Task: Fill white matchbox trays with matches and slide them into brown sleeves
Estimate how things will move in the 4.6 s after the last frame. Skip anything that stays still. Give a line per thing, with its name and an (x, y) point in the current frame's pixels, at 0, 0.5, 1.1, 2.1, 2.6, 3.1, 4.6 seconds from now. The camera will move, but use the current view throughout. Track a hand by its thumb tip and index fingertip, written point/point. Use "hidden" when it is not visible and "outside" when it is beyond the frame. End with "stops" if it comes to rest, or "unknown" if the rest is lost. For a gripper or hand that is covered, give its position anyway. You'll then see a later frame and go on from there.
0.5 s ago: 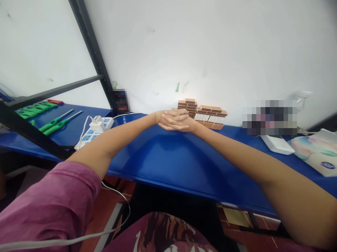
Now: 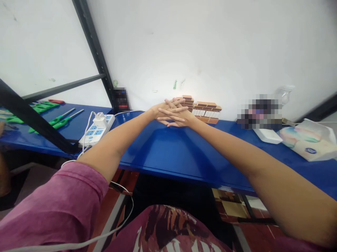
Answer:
left hand: (186, 101)/(175, 99) (181, 111)/(183, 106) (170, 121)/(166, 122) (171, 121)/(166, 124) (172, 123)/(168, 125) (174, 124)/(169, 126) (177, 126)/(170, 129)
right hand: (167, 126)/(161, 119) (171, 122)/(162, 115) (190, 124)/(192, 126) (189, 126)/(191, 130) (188, 127)/(190, 131) (188, 128)/(189, 131) (172, 107)/(178, 98)

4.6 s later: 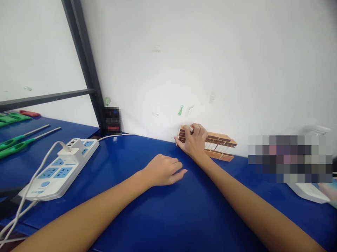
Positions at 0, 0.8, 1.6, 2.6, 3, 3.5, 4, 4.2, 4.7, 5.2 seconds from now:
brown matchbox sleeve: hidden hidden hidden (215, 166) (202, 167) (205, 168) (209, 169) (216, 161) (240, 154) (239, 154)
white tray of matches: hidden hidden hidden hidden (206, 163) (193, 173) (198, 170) (199, 165) (203, 180) (191, 189)
left hand: (186, 171)/(175, 172) (188, 174)/(177, 174) (190, 179)/(176, 173) (202, 186)/(199, 164) (194, 177)/(196, 165) (198, 177)/(199, 164) (200, 181)/(197, 166) (195, 173)/(192, 162) (198, 188)/(199, 177) (185, 196)/(181, 191)
right hand: (177, 137)/(184, 127) (179, 132)/(184, 125) (187, 178)/(187, 166) (205, 177)/(212, 162) (199, 185)/(211, 165) (212, 174)/(207, 168) (209, 167)/(210, 179) (219, 158)/(220, 167) (244, 152)/(245, 158) (220, 171)/(221, 169)

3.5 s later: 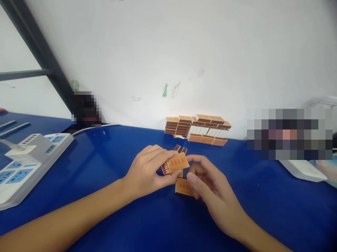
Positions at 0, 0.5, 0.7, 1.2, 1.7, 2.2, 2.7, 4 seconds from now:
brown matchbox sleeve: (178, 162) (187, 161) (198, 149) (232, 137) stops
white tray of matches: (165, 168) (175, 163) (176, 157) (180, 175) (168, 186) stops
brown matchbox sleeve: (184, 187) (184, 187) (184, 187) (184, 187) (184, 187) (194, 161) (178, 155) (186, 161)
left hand: (180, 169)/(180, 154) (182, 173)/(179, 157) (177, 164)/(174, 152) (180, 181)/(182, 168) (165, 191)/(161, 186) (168, 158)/(176, 157) (176, 164)/(176, 149) (183, 175)/(183, 155)
right hand: (193, 166)/(190, 158) (193, 157)/(195, 169) (205, 144)/(208, 154) (237, 135)/(237, 141) (207, 159)/(209, 156) (198, 171)/(197, 163) (202, 153)/(207, 141) (192, 157)/(196, 170)

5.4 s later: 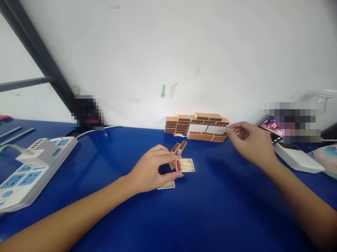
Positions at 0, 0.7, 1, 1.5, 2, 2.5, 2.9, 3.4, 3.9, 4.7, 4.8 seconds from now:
white tray of matches: (185, 165) (188, 179) stops
brown matchbox sleeve: (173, 165) (173, 165) (177, 161) (180, 159) (179, 148) (181, 154) (207, 137) (234, 130) (232, 130) (230, 126) (230, 126)
white tray of matches: hidden hidden hidden hidden hidden (171, 158) (175, 152) (175, 157) (178, 161) (179, 163) (180, 163)
left hand: (184, 177)/(186, 159) (175, 162)/(177, 155) (178, 167)/(173, 157) (178, 165)/(177, 154) (178, 158)/(174, 146) (182, 165)/(178, 152) (178, 161)/(175, 148) (178, 164)/(175, 148) (181, 170)/(173, 155) (182, 175)/(175, 158) (182, 175)/(176, 158)
right hand: (226, 131)/(227, 131) (190, 178)/(191, 169) (185, 163)/(182, 161) (186, 163)/(183, 156) (205, 139)/(201, 140) (189, 152)/(187, 159) (213, 136)/(219, 145) (237, 130)/(237, 135) (226, 132)/(229, 129) (233, 131)/(239, 126) (224, 131)/(225, 131)

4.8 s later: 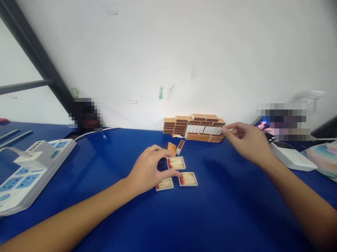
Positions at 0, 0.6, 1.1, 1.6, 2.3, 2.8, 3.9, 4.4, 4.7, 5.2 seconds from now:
white tray of matches: (176, 163) (185, 160) (188, 158) stops
brown matchbox sleeve: (181, 146) (181, 146) (182, 142) (177, 149) (175, 149) (174, 149) (176, 154) (187, 145) (236, 120) (239, 132)
white tray of matches: hidden hidden hidden hidden hidden hidden (165, 159) (173, 154) (174, 151) (178, 159)
left hand: (180, 175)/(174, 159) (172, 159)/(169, 150) (168, 157)/(170, 151) (179, 169)/(176, 151) (173, 160)/(171, 147) (173, 159)/(172, 148) (178, 167)/(176, 149) (176, 160)/(171, 149) (175, 159)/(171, 147) (178, 167)/(178, 152)
right hand: (220, 131)/(222, 132) (185, 152)/(190, 161) (176, 146)/(182, 145) (173, 162)/(181, 148) (185, 147)/(189, 145) (190, 143)/(189, 144) (182, 150)/(180, 161) (191, 142)/(192, 153) (239, 123)/(239, 128) (239, 132)/(241, 137)

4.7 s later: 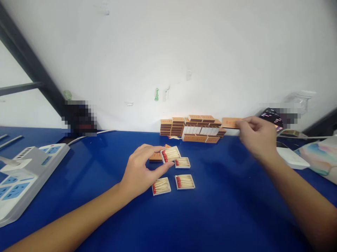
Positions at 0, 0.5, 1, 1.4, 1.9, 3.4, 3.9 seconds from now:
brown matchbox sleeve: (231, 123) (236, 134) (236, 133) (232, 134) (228, 135) stops
white tray of matches: (171, 155) (175, 162) (176, 163) (175, 163) (177, 165) stops
left hand: (172, 162)/(168, 150) (175, 171)/(174, 156) (176, 172)/(174, 157) (176, 172)/(175, 156) (178, 173)/(175, 158) (177, 173)/(175, 158) (177, 176)/(173, 153)
right hand: (235, 124)/(235, 129) (235, 133)/(237, 137) (230, 133)/(235, 135) (230, 132)/(234, 136) unknown

